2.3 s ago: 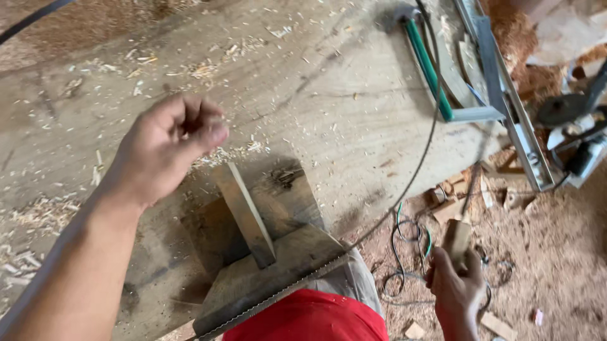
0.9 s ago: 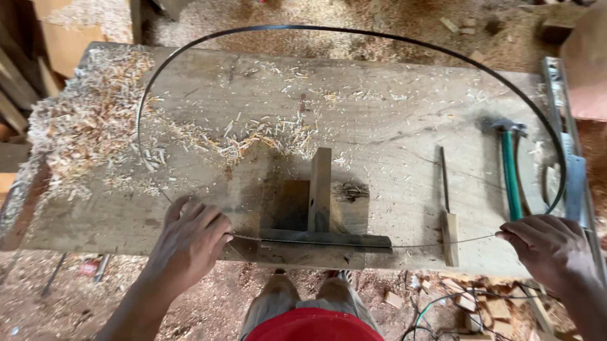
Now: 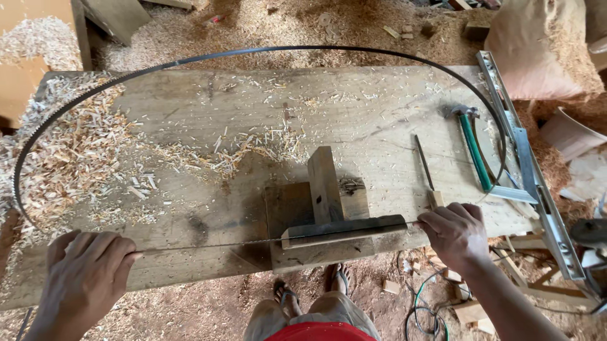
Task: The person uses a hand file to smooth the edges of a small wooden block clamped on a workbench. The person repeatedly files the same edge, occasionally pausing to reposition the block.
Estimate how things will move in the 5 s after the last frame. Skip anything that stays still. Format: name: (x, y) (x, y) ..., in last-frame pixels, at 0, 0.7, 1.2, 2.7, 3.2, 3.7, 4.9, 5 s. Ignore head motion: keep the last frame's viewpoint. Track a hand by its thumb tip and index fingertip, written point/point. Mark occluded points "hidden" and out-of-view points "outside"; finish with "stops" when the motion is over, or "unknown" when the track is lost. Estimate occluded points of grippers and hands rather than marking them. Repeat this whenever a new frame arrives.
hand file with wooden handle: (432, 188) (432, 188) (431, 188) (322, 316) (316, 324) (319, 320) (316, 272) (319, 300)
band saw blade loop: (285, 239) (303, 234) stops
left hand: (131, 257)/(128, 250) (160, 235)/(144, 200) (184, 282)/(153, 285) (306, 205)/(307, 203) (302, 213)/(300, 215) (307, 204)/(306, 205) (311, 164)/(312, 166) (311, 188)/(311, 187)
right hand: (417, 220)/(421, 217) (445, 225)/(455, 202) (424, 201)/(449, 195) outside outside outside/(334, 340) outside/(335, 319) outside/(335, 334)

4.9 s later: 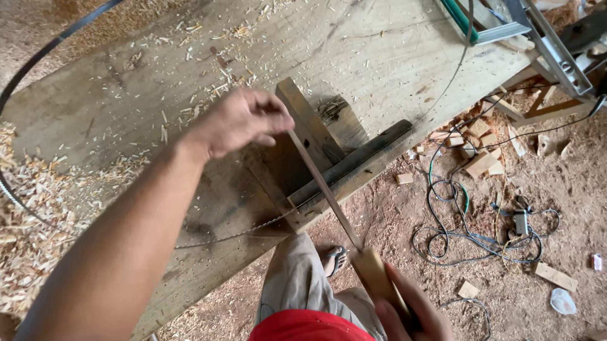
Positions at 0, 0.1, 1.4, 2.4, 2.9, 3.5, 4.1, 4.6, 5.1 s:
hand file with wooden handle: (345, 225) (361, 250) (371, 252) (343, 214) (372, 259) (377, 260) (383, 266) (368, 217) (336, 175)
left hand: (286, 122)/(289, 122) (300, 149)/(300, 147) (309, 152)/(306, 151) (287, 121)/(286, 123) (317, 167)/(313, 167) (320, 170)/(315, 170) (323, 171)/(317, 170) (309, 115)/(307, 122) (275, 82)/(276, 87)
right hand: (379, 299)/(388, 265) (384, 309)/(393, 276) (398, 306)/(407, 273) (374, 281)/(384, 250) (395, 309)/(404, 280) (409, 316)/(417, 289) (404, 316)/(415, 287) (403, 292)/(413, 257) (379, 257)/(388, 229)

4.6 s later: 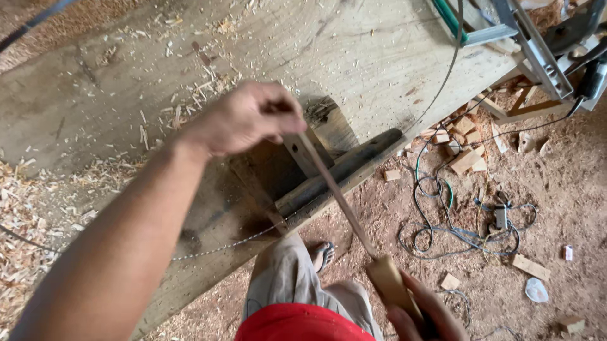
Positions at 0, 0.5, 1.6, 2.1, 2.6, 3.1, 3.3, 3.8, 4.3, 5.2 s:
hand file with wooden handle: (358, 230) (325, 185) (367, 252) (386, 268) (349, 204) (341, 203) (357, 212) (365, 251) (381, 266) (377, 249)
left hand: (298, 127)/(296, 133) (262, 90)/(263, 94) (310, 159)/(310, 160) (323, 174)/(317, 173) (288, 97)/(290, 100) (288, 111)/(287, 114) (298, 108)/(298, 110) (316, 158)/(313, 157) (328, 175)/(324, 174) (324, 160)/(318, 161)
right hand: (392, 303)/(402, 268) (368, 268)/(377, 238) (383, 290)/(392, 262) (398, 303)/(411, 272) (380, 282)/(393, 247) (378, 277)/(385, 245) (387, 286)/(398, 253) (387, 300)/(397, 272) (406, 316)/(414, 287) (399, 300)/(407, 269)

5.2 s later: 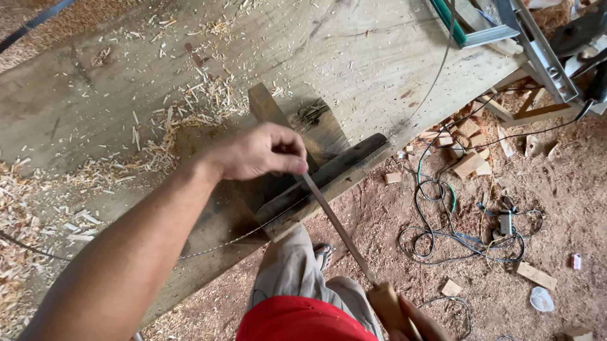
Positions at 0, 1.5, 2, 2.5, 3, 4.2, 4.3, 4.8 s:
hand file with wooden handle: (360, 260) (321, 193) (357, 247) (383, 269) (346, 202) (328, 183) (339, 188) (337, 198)
left hand: (306, 169)/(300, 170) (265, 101)/(268, 103) (303, 157)/(301, 157) (323, 168)/(318, 168) (280, 98)/(282, 100) (273, 87)/(273, 92) (275, 82)/(275, 88) (282, 102)/(280, 108)
right hand: (384, 312)/(394, 281) (361, 267)/(370, 237) (383, 298)/(394, 268) (410, 329)/(421, 301) (381, 278)/(390, 243) (365, 259)/(375, 231) (375, 260)/(383, 230) (371, 270)/(382, 243)

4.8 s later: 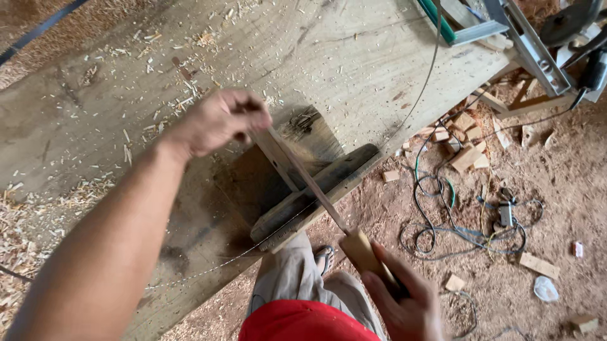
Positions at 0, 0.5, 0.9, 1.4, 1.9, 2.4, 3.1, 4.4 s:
hand file with wooden handle: (332, 211) (374, 265) (369, 241) (327, 194) (362, 239) (390, 276) (384, 264) (467, 139)
left hand: (271, 120)/(270, 126) (313, 174)/(311, 173) (301, 145)/(296, 147) (268, 106)/(267, 111) (305, 149)/(299, 154) (326, 180)/(321, 179) (326, 176)/(317, 174) (258, 32)/(260, 14)
right hand: (371, 280)/(381, 252) (398, 304)/(408, 276) (408, 302)/(416, 268) (375, 276)/(383, 247) (393, 299)/(404, 269) (407, 312)/(417, 286) (420, 321)/(425, 295) (467, 228)/(479, 198)

